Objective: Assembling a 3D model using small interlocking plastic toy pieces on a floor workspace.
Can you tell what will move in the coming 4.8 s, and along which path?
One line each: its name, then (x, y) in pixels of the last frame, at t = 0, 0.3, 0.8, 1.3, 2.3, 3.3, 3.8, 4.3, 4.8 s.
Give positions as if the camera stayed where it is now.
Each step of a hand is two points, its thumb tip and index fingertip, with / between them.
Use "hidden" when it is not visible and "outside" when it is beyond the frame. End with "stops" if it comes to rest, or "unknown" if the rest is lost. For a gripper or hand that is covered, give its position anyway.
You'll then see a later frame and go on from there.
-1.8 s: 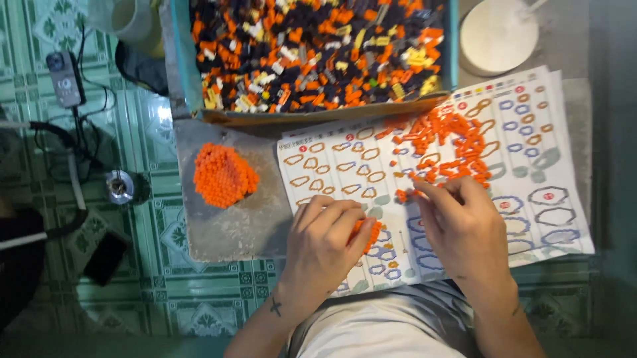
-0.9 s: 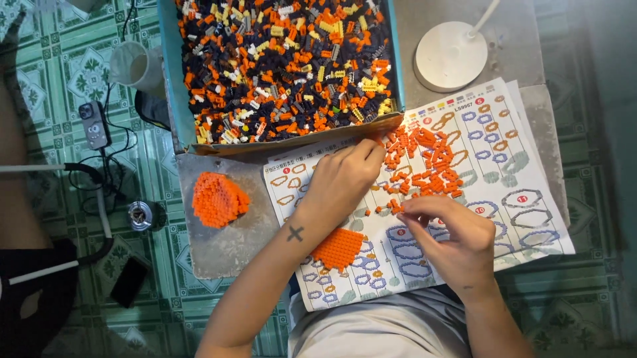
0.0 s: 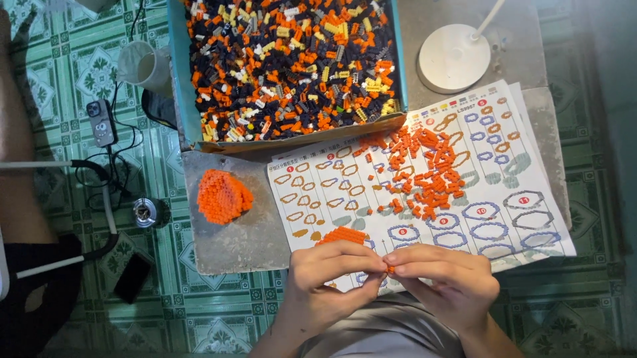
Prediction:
flat orange brick plate: (343, 238) (343, 238) (343, 238) (337, 245) (289, 286) (301, 280) stops
tiny orange brick: (391, 270) (385, 269) (380, 261) (390, 241) hidden (333, 272) stops
left hand: (377, 285)/(382, 267) (372, 282)/(374, 266) (369, 275)/(371, 259) (339, 243)/(332, 217) (299, 298)/(298, 280) (312, 294)/(314, 276) (313, 292)/(317, 274) stops
right hand: (393, 278)/(400, 270) (389, 279)/(393, 272) (389, 275)/(388, 267) (396, 254)/(395, 231) (383, 254)/(380, 240) (341, 282)/(330, 270) (343, 283)/(333, 274) stops

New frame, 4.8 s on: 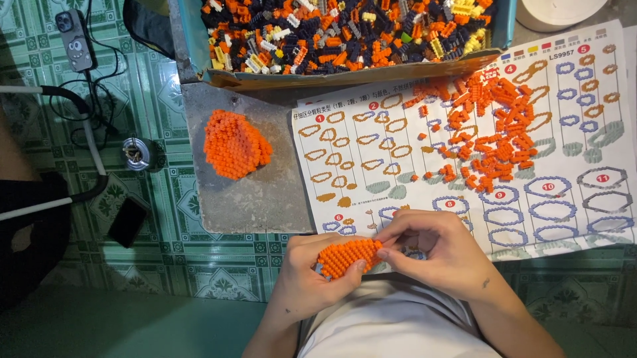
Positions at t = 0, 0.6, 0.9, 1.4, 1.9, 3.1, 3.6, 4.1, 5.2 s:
flat orange brick plate: (348, 257) (348, 250) (346, 246) (347, 245) (346, 241) (324, 268) (327, 263) (312, 254) (323, 251)
tiny orange brick: (378, 245) (377, 240) (376, 236) (377, 235) (375, 233) (359, 262) (361, 258) hidden hidden
left hand: (358, 268)/(365, 246) (358, 260)/(367, 242) (358, 255)/(366, 240) (358, 253)/(364, 237) (358, 251)/(362, 242) (356, 272)/(346, 257) (357, 267)/(348, 254) (336, 254)/(328, 244) (338, 256)/(342, 235)
right hand: (385, 258)/(379, 245) (383, 255)/(379, 245) (382, 252)/(379, 240) (383, 250)/(378, 238) (380, 247)/(378, 237) (367, 273)/(360, 260) (369, 268)/(364, 256) (448, 179)/(454, 165) (393, 245)/(381, 237)

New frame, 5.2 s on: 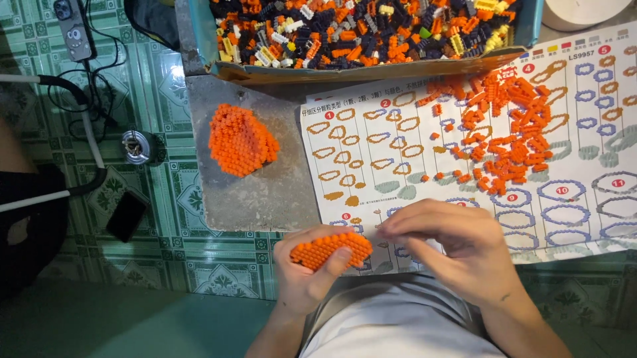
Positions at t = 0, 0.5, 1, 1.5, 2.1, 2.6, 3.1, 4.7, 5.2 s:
flat orange brick plate: (331, 251) (340, 252) (344, 253) (342, 252) (342, 261) (345, 254) (348, 253) (361, 200) (357, 199)
left hand: (346, 255)/(350, 235) (357, 258)/(361, 237) (360, 257)/(364, 237) (360, 253)/(363, 235) (359, 265)/(361, 248) (348, 259)/(357, 249) (350, 259)/(354, 256) (281, 355)/(274, 343) unknown
right hand: (404, 245)/(393, 238) (390, 249)/(381, 238) (390, 246)/(383, 235) (385, 250)/(381, 236) (382, 263)/(377, 245) (390, 244)/(379, 238) (384, 250)/(378, 236) (392, 221)/(383, 202) (386, 219)/(381, 196)

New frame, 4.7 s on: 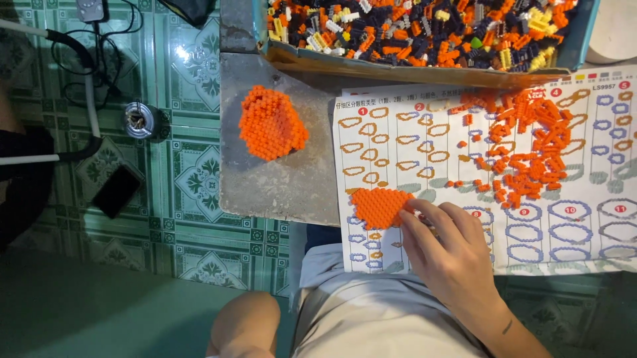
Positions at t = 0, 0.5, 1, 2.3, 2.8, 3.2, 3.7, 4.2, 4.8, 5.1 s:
flat orange brick plate: (380, 207) (376, 205) (368, 193) (399, 206) (391, 205) (386, 207) (389, 209) (424, 238) (437, 219) (443, 214)
small rounded orange brick shell: (267, 124) (267, 124) (267, 124) (235, 117) (237, 131) (253, 112) stops
large hollow orange brick shell: (297, 131) (297, 131) (297, 131) (297, 131) (297, 131) (297, 131) (307, 149) (344, 213) (375, 216) (372, 209)
right hand: (409, 230)/(404, 211) (402, 228)/(402, 205) (392, 219)/(392, 198) (408, 236)/(417, 204) (410, 232)/(414, 196) (405, 233)/(407, 194) (397, 237)/(395, 199) (463, 238)/(429, 225) (457, 234)/(442, 211) (469, 228)/(455, 203)

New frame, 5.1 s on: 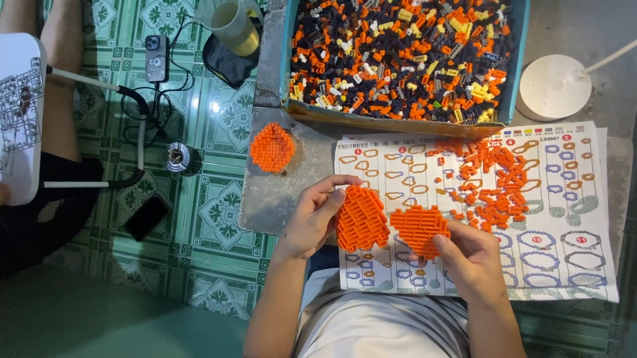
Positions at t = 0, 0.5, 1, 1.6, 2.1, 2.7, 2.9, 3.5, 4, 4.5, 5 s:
flat orange brick plate: (419, 230) (443, 233) (426, 223) (425, 226) (426, 227) (427, 226) (427, 226) (447, 222) (429, 245) (402, 252) (396, 254)
large hollow orange brick shell: (360, 219) (366, 210) (380, 213) (373, 216) (374, 217) (374, 219) (374, 218) (321, 189) (316, 191) (342, 167) (339, 161)
left hand: (344, 193)/(360, 183) (357, 217)/(364, 166) (372, 203)/(386, 182) (356, 199)/(374, 185) (356, 199)/(375, 185) (356, 202)/(374, 188) (354, 202)/(372, 188) (310, 208)/(309, 166) (306, 223)/(308, 210) (321, 194)/(329, 185) (319, 195)/(330, 178)
right hand: (439, 241)/(429, 221) (443, 243)/(447, 221) (436, 223)/(435, 205) (448, 224)/(436, 209) (444, 227)/(436, 208) (444, 227)/(436, 209) (443, 226)/(436, 208) (458, 237)/(465, 208) (442, 263)/(434, 247) (414, 281)/(404, 265) (408, 283)/(397, 267)

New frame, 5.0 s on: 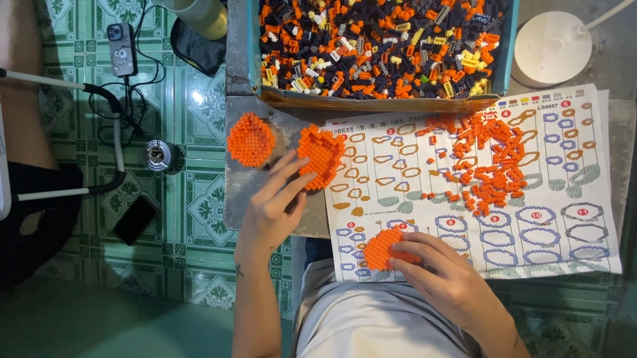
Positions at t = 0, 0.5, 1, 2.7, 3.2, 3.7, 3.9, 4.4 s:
flat orange brick plate: (388, 250) (388, 237) (380, 238) (372, 217) (361, 211) (381, 210) stops
left hand: (303, 194)/(312, 176) (323, 197)/(305, 156) (305, 189)/(296, 168) unknown
right hand: (403, 278)/(391, 263) (405, 265)/(392, 251) (398, 265)/(389, 248) (395, 252)/(377, 228) (382, 249)/(370, 229) (406, 245)/(396, 226) (406, 236)/(400, 220) (396, 234)/(393, 220)

